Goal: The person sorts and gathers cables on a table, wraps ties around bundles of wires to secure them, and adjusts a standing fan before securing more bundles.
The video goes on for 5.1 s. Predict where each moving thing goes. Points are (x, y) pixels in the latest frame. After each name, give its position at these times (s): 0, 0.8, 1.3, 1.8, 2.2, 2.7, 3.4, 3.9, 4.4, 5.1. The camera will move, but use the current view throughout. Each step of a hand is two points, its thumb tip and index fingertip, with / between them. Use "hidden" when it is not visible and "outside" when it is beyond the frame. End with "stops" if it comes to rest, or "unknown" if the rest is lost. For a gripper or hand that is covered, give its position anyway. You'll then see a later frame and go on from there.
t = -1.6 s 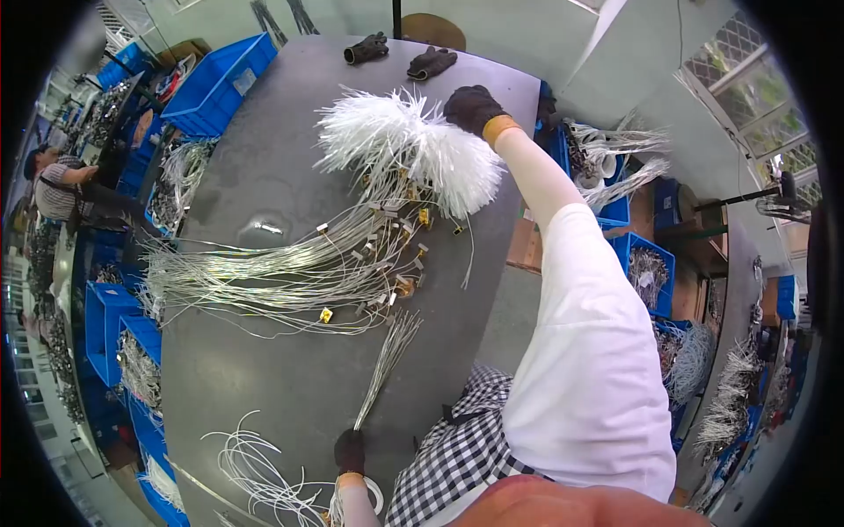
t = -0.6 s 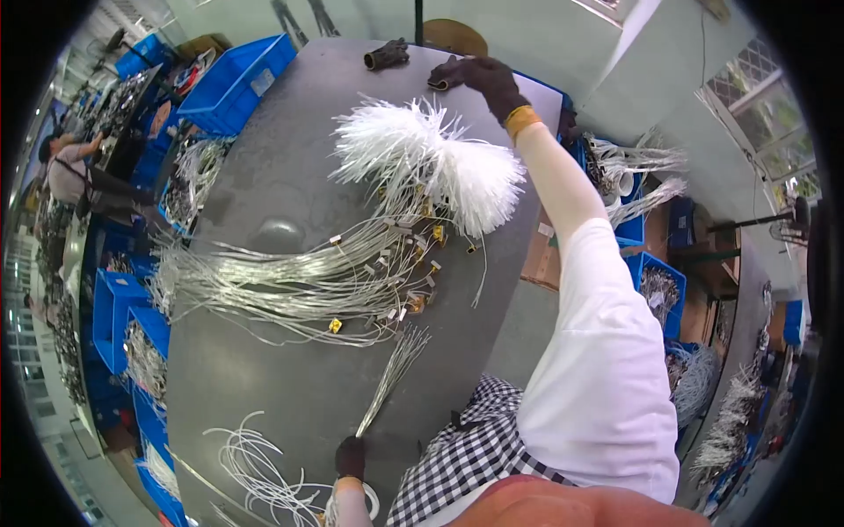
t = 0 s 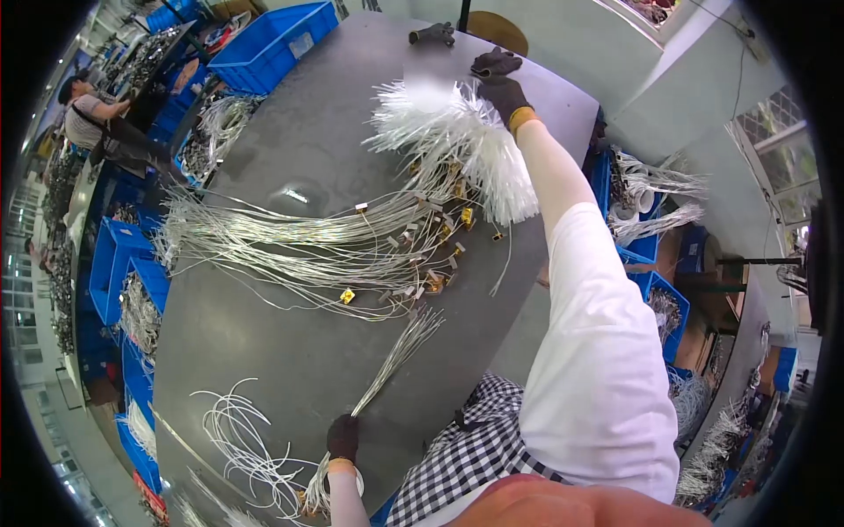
bundle of wires with connectors and a coiled white lead: (359, 408) (358, 407) (358, 407) (357, 408) (360, 403) (343, 429) (344, 447) (354, 442) (349, 426) (348, 418)
white plastic tie strip: hidden hidden hidden (345, 65) (311, 395) (327, 421) (319, 434) (319, 435) (335, 427) (337, 423)
left hand: (354, 420)/(353, 419) (353, 418)/(350, 417) (354, 418)/(351, 419) (353, 421)/(351, 421) (351, 424)/(351, 418) (345, 436)/(348, 429) (344, 457)/(348, 458) (351, 452)/(356, 447) (349, 433)/(351, 432) (347, 426)/(346, 420)
right hand: (476, 92)/(474, 84) (488, 82)/(493, 84) (432, 82)/(439, 78) (335, 44)/(307, 27) (350, 436)/(343, 430) (371, 455)/(370, 448) (316, 412)/(311, 412) (336, 440)/(332, 437) (371, 449)/(370, 446) (327, 421)/(321, 418)

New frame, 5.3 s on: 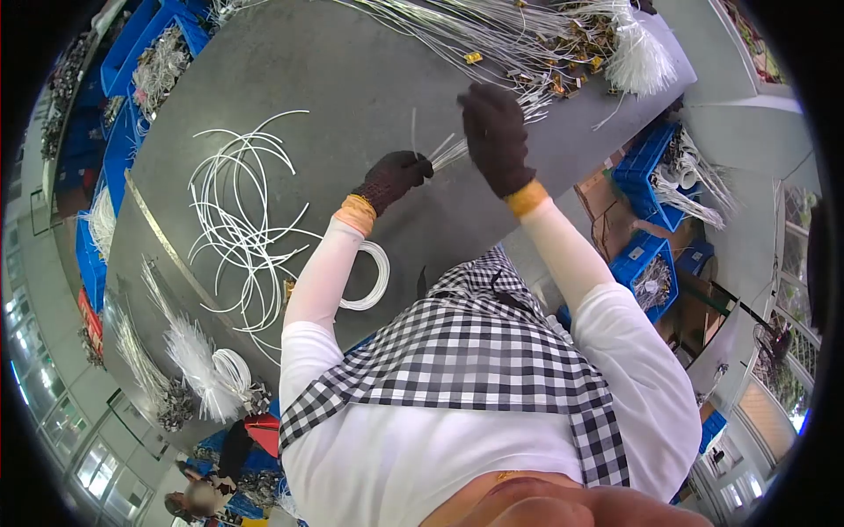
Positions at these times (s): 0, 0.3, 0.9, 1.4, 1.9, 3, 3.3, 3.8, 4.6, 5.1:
bundle of wires with connectors and a coiled white lead: (430, 166) (429, 165) (428, 164) (426, 166) (415, 178) (411, 171) (408, 173) (402, 174) (404, 179) (406, 180)
white plastic tie strip: (427, 157) (421, 165) (414, 162) (413, 163) (417, 181) (410, 158) (397, 156) (402, 157) (409, 166) (412, 171)
left hand: (426, 166)/(426, 173) (424, 165)/(428, 171) (417, 161)/(421, 168) (412, 163)/(414, 156) (379, 172)/(378, 170) (413, 169)/(406, 167) (405, 165)/(402, 161) (406, 174)/(399, 151) (410, 181)/(404, 174) (403, 183)/(397, 180)
right hand: (462, 119)/(459, 102) (447, 180)/(444, 174) (426, 179)/(433, 182) (431, 155)/(418, 137) (460, 187)/(457, 182) (415, 171)/(405, 145) (408, 175)/(410, 161) (413, 175)/(413, 172) (414, 177)/(411, 177) (424, 176)/(424, 172)

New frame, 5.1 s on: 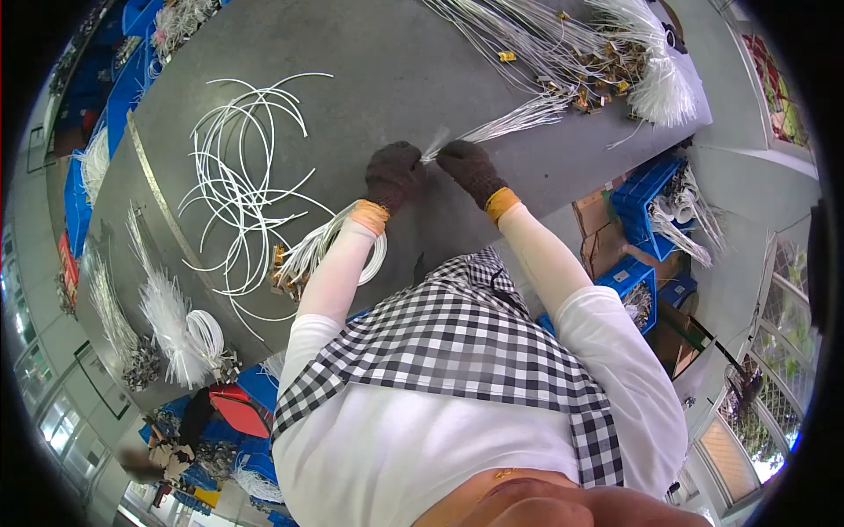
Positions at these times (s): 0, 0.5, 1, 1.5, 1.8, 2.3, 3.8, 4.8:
bundle of wires with connectors and a coiled white lead: (426, 159) (423, 165) (432, 156) (428, 163) (404, 175) (383, 238) (173, 312) (173, 312)
white plastic tie strip: (431, 153) (440, 153) (441, 160) (457, 159) (469, 166) (450, 205) hidden hidden
left hand: (419, 163)/(414, 160) (420, 171)/(410, 155) (422, 162)/(416, 160) (403, 167)/(397, 153) (352, 233)/(343, 214) (343, 294)/(329, 291) (249, 276)/(246, 270) (153, 174)/(162, 160)
right hand: (443, 160)/(443, 156) (461, 162)/(461, 158) (463, 161)/(464, 158) (484, 160)/(484, 153) (507, 194)/(505, 187) (495, 194)/(488, 170) (327, 276)/(326, 257) (496, 293)/(492, 279)

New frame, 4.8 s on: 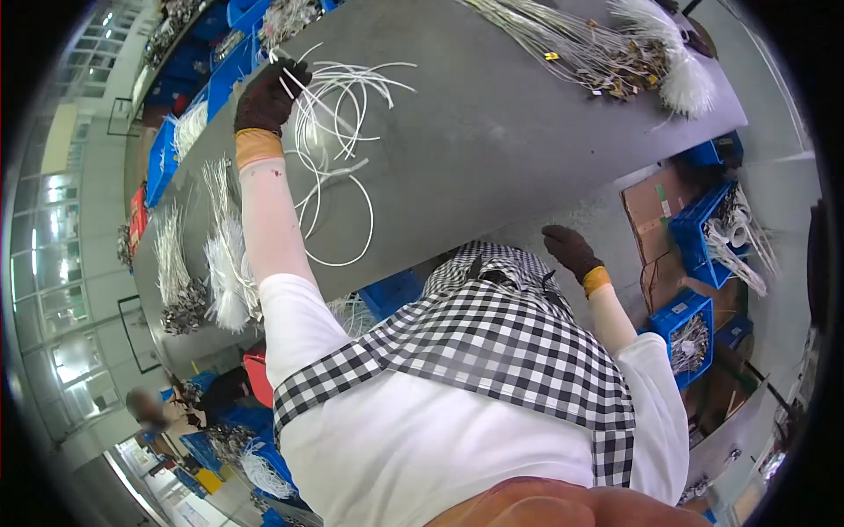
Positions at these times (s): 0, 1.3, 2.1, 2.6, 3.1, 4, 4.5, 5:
pair of white sleeve tubes: (323, 112) (574, 32) (453, 69) (491, 63) (520, 66) (535, 46) (520, 62) (529, 61)
pair of thin wires with metal connectors: hidden hidden hidden (584, 62) (601, 64) (587, 66) (602, 105) (633, 144)
left hand: (280, 72)/(289, 68) (576, 90)/(582, 100) (486, 99)/(490, 98) (549, 88)/(553, 91) (572, 94)/(573, 97) (592, 96)/(591, 88) (570, 73)/(576, 71) (591, 95)/(588, 95)
right hand: (545, 240)/(543, 231) (580, 77)/(565, 80) (616, 82)/(611, 76) (606, 92)/(603, 91) (624, 87)/(617, 88) (616, 82)/(609, 82) (637, 162)/(633, 150) (684, 214)/(678, 210)

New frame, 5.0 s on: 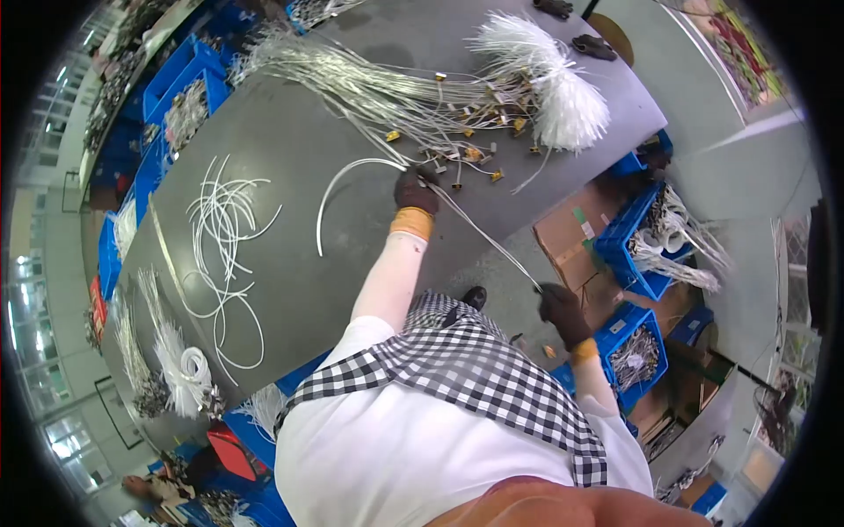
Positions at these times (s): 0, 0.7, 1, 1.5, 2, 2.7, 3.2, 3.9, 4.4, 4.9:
pair of white sleeve tubes: (353, 163) (387, 161) (389, 168) (339, 158) (328, 137) (338, 133) (332, 141) (333, 143) (372, 129) (334, 81)
pair of thin wires with metal connectors: (475, 228) (516, 264) (510, 264) (465, 253) (449, 243) (445, 240) (446, 244) (448, 245) (454, 246) (470, 253)
left hand: (429, 178)/(426, 178) (460, 188)/(466, 191) (462, 199)/(465, 198) (396, 183)/(404, 176) (365, 155)/(373, 149) (379, 166)/(394, 157) (376, 164)/(387, 157) (374, 166)/(386, 159) (416, 199)/(433, 195) (374, 148)/(386, 141)
right hand: (543, 296)/(537, 291) (567, 340)/(558, 333) (531, 296)/(522, 284) (500, 286)/(487, 277) (487, 281)/(475, 271) (479, 279)/(467, 269) (478, 279)/(467, 268) (479, 281)/(468, 268) (471, 272)/(462, 261) (487, 285)/(483, 289)

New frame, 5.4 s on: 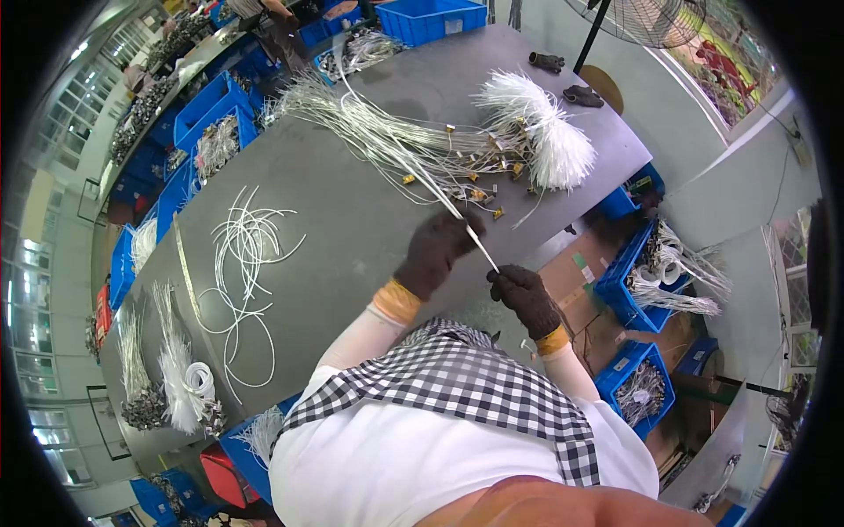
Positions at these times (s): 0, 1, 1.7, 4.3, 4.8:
pair of white sleeve tubes: (389, 142) (366, 130) (428, 120) hidden (298, 221)
pair of thin wires with metal connectors: (492, 265) (474, 267) (498, 298) hidden (380, 272)
left hand: (463, 227)/(474, 221) (434, 209)/(448, 208) (500, 277)/(506, 278) unknown
right hand: (499, 280)/(491, 281) (486, 287)/(478, 279) (519, 236)/(505, 219) unknown

